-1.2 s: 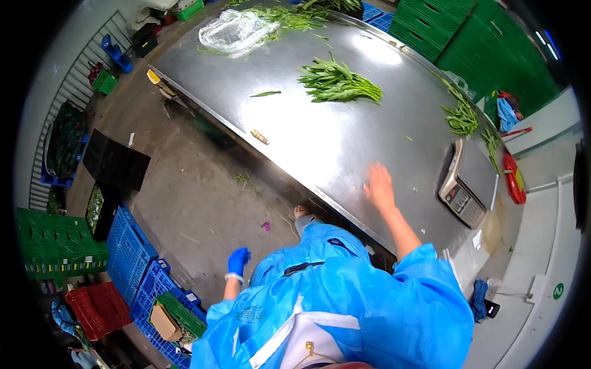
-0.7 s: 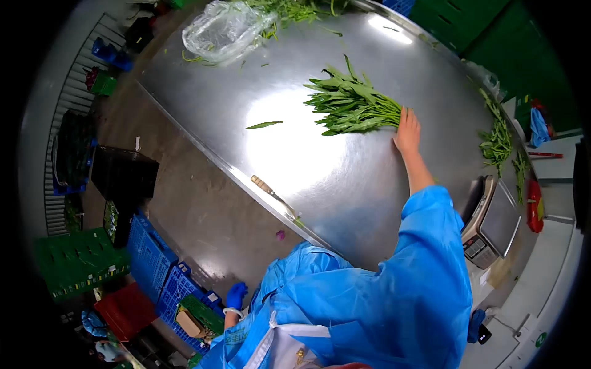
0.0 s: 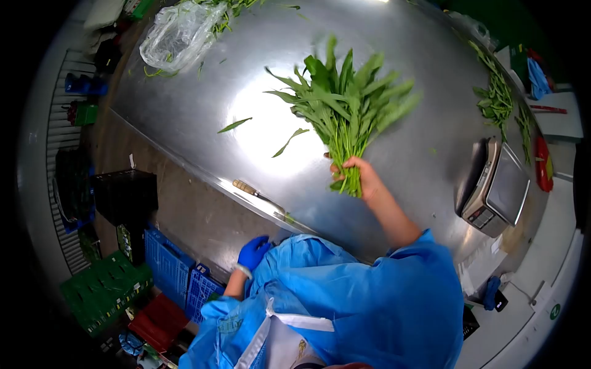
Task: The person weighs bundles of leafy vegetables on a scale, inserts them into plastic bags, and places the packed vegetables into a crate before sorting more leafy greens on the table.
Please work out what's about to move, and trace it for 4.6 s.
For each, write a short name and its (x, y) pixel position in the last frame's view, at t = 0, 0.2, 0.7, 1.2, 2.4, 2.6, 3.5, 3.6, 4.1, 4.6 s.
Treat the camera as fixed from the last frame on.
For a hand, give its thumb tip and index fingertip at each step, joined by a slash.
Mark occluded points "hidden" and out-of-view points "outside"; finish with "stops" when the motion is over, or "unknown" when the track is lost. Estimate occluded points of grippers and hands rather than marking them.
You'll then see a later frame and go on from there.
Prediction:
bunch of water spinach: (344, 115) (342, 157) (345, 162) (343, 159) (358, 173) (357, 173) (343, 172) (343, 172) (348, 175) (347, 177)
left hand: (268, 244)/(267, 237) (294, 216)/(296, 211) (333, 216)/(327, 212) (322, 220)/(324, 221) (343, 203)/(339, 202) (341, 208)/(337, 208) (343, 201)/(336, 191) (343, 200)/(336, 192) (336, 196)/(334, 195) (333, 200)/(333, 200)
right hand: (346, 163)/(331, 157) (336, 196)/(326, 190) (338, 202)/(333, 201) (338, 201)/(329, 198) (349, 203)/(340, 201) (349, 200)/(339, 199) (335, 217)/(341, 194) (335, 216)/(344, 191) (338, 214)/(346, 192) (339, 211)/(346, 191)

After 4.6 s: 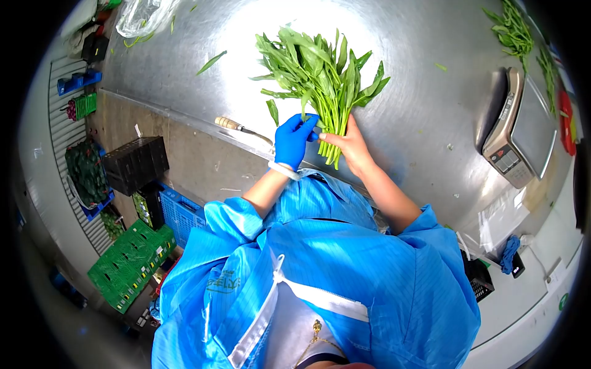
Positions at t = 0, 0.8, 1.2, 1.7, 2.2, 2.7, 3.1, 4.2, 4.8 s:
bunch of water spinach: (325, 89) (329, 83) (327, 81) (331, 82) (328, 80) (325, 84) (324, 83) hidden (530, 107)
small handful of loose green leaves: hidden (288, 123) (307, 112) (308, 117) (304, 116) (295, 124) (289, 128) (250, 115) (236, 93)
left hand: (314, 120)/(316, 121) (290, 125)/(295, 122) (326, 115)/(325, 113) (323, 122)/(315, 113) (322, 120)/(319, 121) (320, 129)/(322, 126) (315, 137)/(319, 130) (256, 109)/(261, 108) (247, 100)/(246, 106)
right hand: (324, 134)/(334, 111) (336, 123)/(324, 123) (339, 124)/(329, 127) (339, 126)/(333, 126) (335, 125)/(328, 125) (326, 128)/(321, 124) (325, 129)/(316, 124) (544, 133)/(553, 137) (475, 143)/(490, 137)

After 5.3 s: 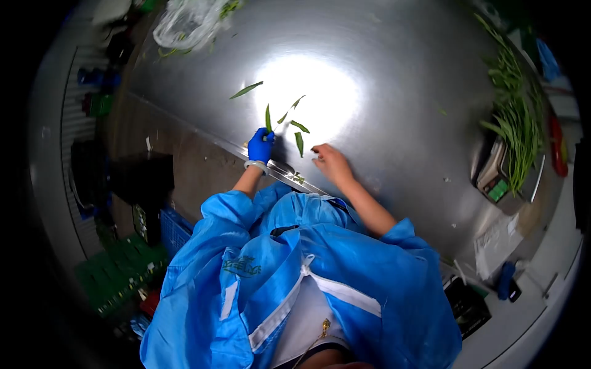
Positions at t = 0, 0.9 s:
small handful of loose green leaves: (268, 124) (183, 123)
left hand: (272, 134)/(272, 135) (185, 133)/(190, 134)
right hand: (317, 160)/(317, 150) (183, 132)/(185, 131)

